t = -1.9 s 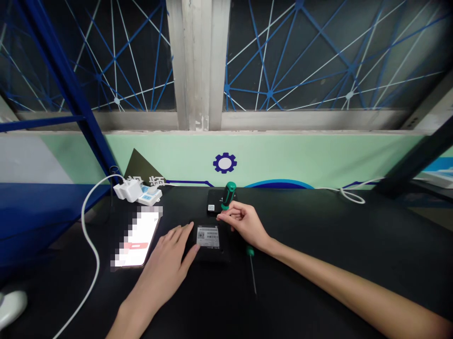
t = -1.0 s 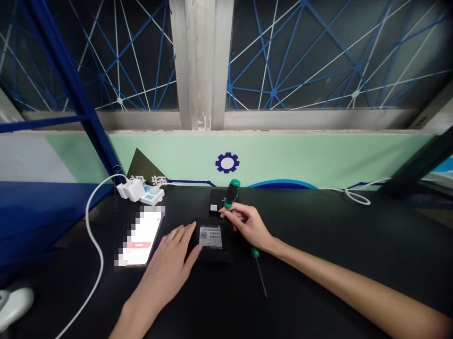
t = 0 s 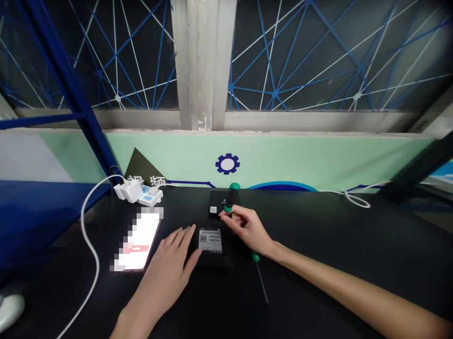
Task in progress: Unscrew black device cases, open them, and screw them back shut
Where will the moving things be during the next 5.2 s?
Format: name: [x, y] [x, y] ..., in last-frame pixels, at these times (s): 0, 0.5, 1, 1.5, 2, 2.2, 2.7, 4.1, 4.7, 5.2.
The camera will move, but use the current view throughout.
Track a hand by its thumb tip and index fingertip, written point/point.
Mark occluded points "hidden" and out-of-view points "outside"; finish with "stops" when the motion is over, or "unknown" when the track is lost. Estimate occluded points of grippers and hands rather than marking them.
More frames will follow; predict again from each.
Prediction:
green and black screwdriver: [229, 205] [229, 206] [229, 207] [228, 210] [229, 206] [229, 206] [228, 209] [236, 205] [243, 217] [240, 227]
right hand: [222, 216]/[223, 220] [223, 218]/[228, 221] [224, 216]/[226, 224] [220, 221]/[230, 221] [224, 216]/[226, 221] [225, 215]/[229, 222] [222, 220]/[230, 223] [230, 214]/[230, 221] [227, 216]/[224, 219] [230, 222]/[220, 223]

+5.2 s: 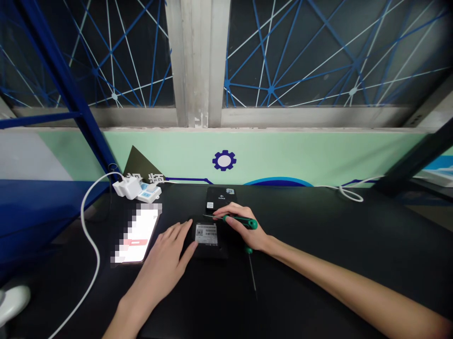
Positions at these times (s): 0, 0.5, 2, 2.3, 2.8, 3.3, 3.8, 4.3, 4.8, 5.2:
green and black screwdriver: [234, 220] [227, 219] [232, 217] [232, 216] [233, 216] [235, 216] [243, 216] [250, 215] [239, 206] [224, 203]
left hand: [195, 242]/[192, 221] [195, 242]/[192, 221] [195, 245]/[194, 219] [195, 246]/[199, 227] [192, 240]/[200, 229] [188, 235]/[194, 233] [187, 238]/[189, 223] stops
right hand: [225, 216]/[216, 217] [219, 220]/[213, 215] [223, 213]/[220, 214] [224, 213]/[220, 213] [224, 211]/[222, 213] [227, 211]/[224, 214] [233, 207]/[232, 217] [240, 202]/[240, 220] [224, 203]/[232, 208] [216, 208]/[215, 208]

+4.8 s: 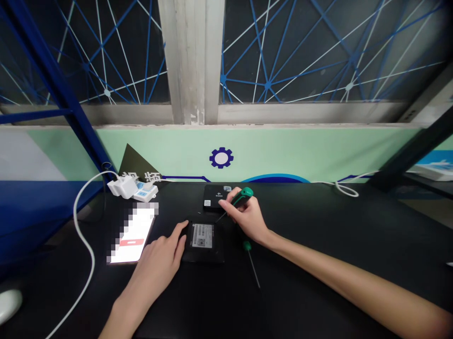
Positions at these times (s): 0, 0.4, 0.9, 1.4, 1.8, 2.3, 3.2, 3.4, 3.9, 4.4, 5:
green and black screwdriver: [236, 203] [221, 200] [219, 200] [221, 202] [219, 200] stops
right hand: [220, 201]/[229, 205] [213, 205]/[212, 206] [214, 206]/[213, 205] [215, 208]/[217, 204] [219, 205]/[212, 207] [220, 205]/[213, 205] [218, 205]/[215, 202] [215, 206]/[219, 202] [217, 206]/[214, 202] stops

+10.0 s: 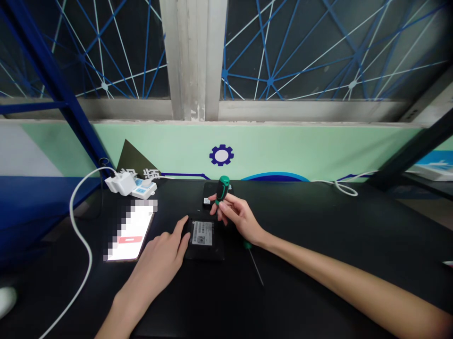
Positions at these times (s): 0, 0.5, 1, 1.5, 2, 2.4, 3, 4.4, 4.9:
green and black screwdriver: [220, 197] [221, 197] [220, 198] [224, 198] [223, 198] [219, 198] [222, 196] [238, 199] [231, 212]
right hand: [219, 203]/[210, 200] [211, 209]/[221, 212] [212, 210]/[220, 212] [215, 210]/[221, 212] [214, 208]/[221, 213] [213, 211]/[220, 211] [213, 210]/[223, 210] [222, 202]/[221, 203] [221, 205]/[211, 212]

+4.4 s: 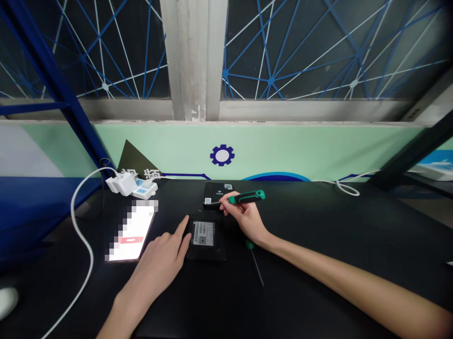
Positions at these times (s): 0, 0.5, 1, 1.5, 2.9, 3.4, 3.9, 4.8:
green and black screwdriver: [239, 200] [232, 212] [228, 216] [232, 211] [233, 210] [238, 211] [240, 210] [249, 206]
left hand: [187, 234]/[186, 215] [187, 234]/[185, 216] [187, 234]/[185, 215] [187, 235]/[186, 215] [186, 236]/[178, 246] [187, 235]/[177, 254] [188, 235]/[179, 252] [187, 234]/[183, 246]
right hand: [223, 202]/[222, 204] [223, 205]/[212, 212] [216, 212]/[213, 219] [220, 206]/[218, 210] [222, 205]/[220, 209] [225, 202]/[224, 208] [228, 200]/[229, 205] [231, 193]/[241, 212]

